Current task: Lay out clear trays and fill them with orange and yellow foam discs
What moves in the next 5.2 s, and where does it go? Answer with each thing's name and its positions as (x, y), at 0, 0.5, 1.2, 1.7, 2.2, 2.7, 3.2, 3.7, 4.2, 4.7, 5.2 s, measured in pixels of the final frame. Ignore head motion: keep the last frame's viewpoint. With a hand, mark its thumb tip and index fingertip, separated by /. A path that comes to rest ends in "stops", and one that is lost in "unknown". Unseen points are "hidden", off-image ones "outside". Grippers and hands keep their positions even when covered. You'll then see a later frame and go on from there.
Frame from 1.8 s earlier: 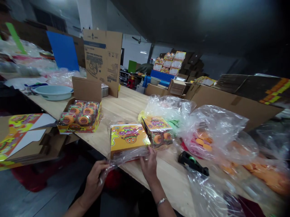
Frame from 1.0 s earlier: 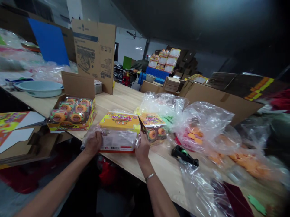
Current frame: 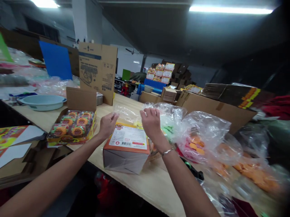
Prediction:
clear plastic wrapping bag: (127, 128) (128, 127) (132, 126) (133, 127) (123, 141) (120, 144) (121, 149) (122, 149) (123, 147) (124, 146) (128, 147)
left hand: (118, 115)/(114, 122) (112, 111)/(113, 115) (119, 97)/(118, 100) (118, 95)/(118, 96) (111, 112)/(109, 116) (105, 124)/(103, 128) (96, 166)/(108, 164) (104, 180)/(106, 181) (128, 141)/(127, 132) (142, 141)/(143, 142) (144, 146)/(146, 142)
right hand: (144, 116)/(140, 113) (155, 109)/(160, 103) (166, 112)/(166, 105) (171, 121)/(172, 114) (111, 149)/(117, 141) (116, 140)/(120, 141) (126, 134)/(130, 137) (127, 133)/(130, 134) (139, 139)/(137, 138) (140, 140)/(139, 139) (153, 143)/(153, 149)

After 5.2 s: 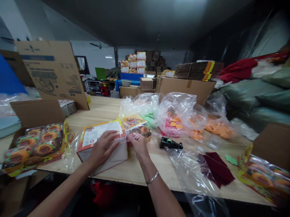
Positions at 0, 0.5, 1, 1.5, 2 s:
yellow burger candy display box: (103, 146) (101, 147) (97, 145) (94, 147) (96, 149)
clear plastic wrapping bag: (100, 146) (99, 147) (95, 145) (92, 147) (93, 150)
left hand: (117, 140)/(120, 135) (119, 142)/(117, 134) (116, 145)/(114, 135) (112, 149)/(111, 137) (65, 152)/(62, 158)
right hand: (127, 134)/(129, 139) (139, 145)/(139, 149) (121, 147)/(119, 140) (119, 146)/(117, 141) (116, 138)/(116, 137)

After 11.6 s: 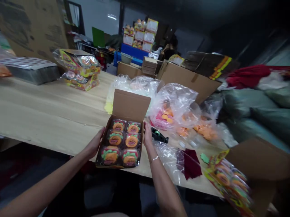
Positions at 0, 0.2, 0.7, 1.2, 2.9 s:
clear plastic wrapping bag: (170, 164) (170, 164) (170, 164) (167, 163) (101, 191)
left hand: (105, 128)/(113, 131) (103, 108)/(111, 108) (114, 144)/(115, 138) (134, 171)/(141, 161) (74, 167)/(66, 175)
right hand: (147, 124)/(143, 122) (152, 119)/(150, 114) (140, 138)/(138, 135) (157, 167)/(155, 170) (156, 169)/(144, 156)

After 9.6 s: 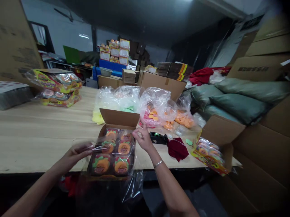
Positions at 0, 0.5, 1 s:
burger candy display box with flip lid: (113, 151) (113, 152) (116, 155)
clear plastic wrapping bag: (111, 170) (107, 174) (116, 163)
left hand: (93, 150)/(94, 150) (99, 135)/(99, 136) (108, 128)/(100, 131)
right hand: (134, 132)/(134, 135) (138, 135)/(138, 141) (136, 127)/(136, 131)

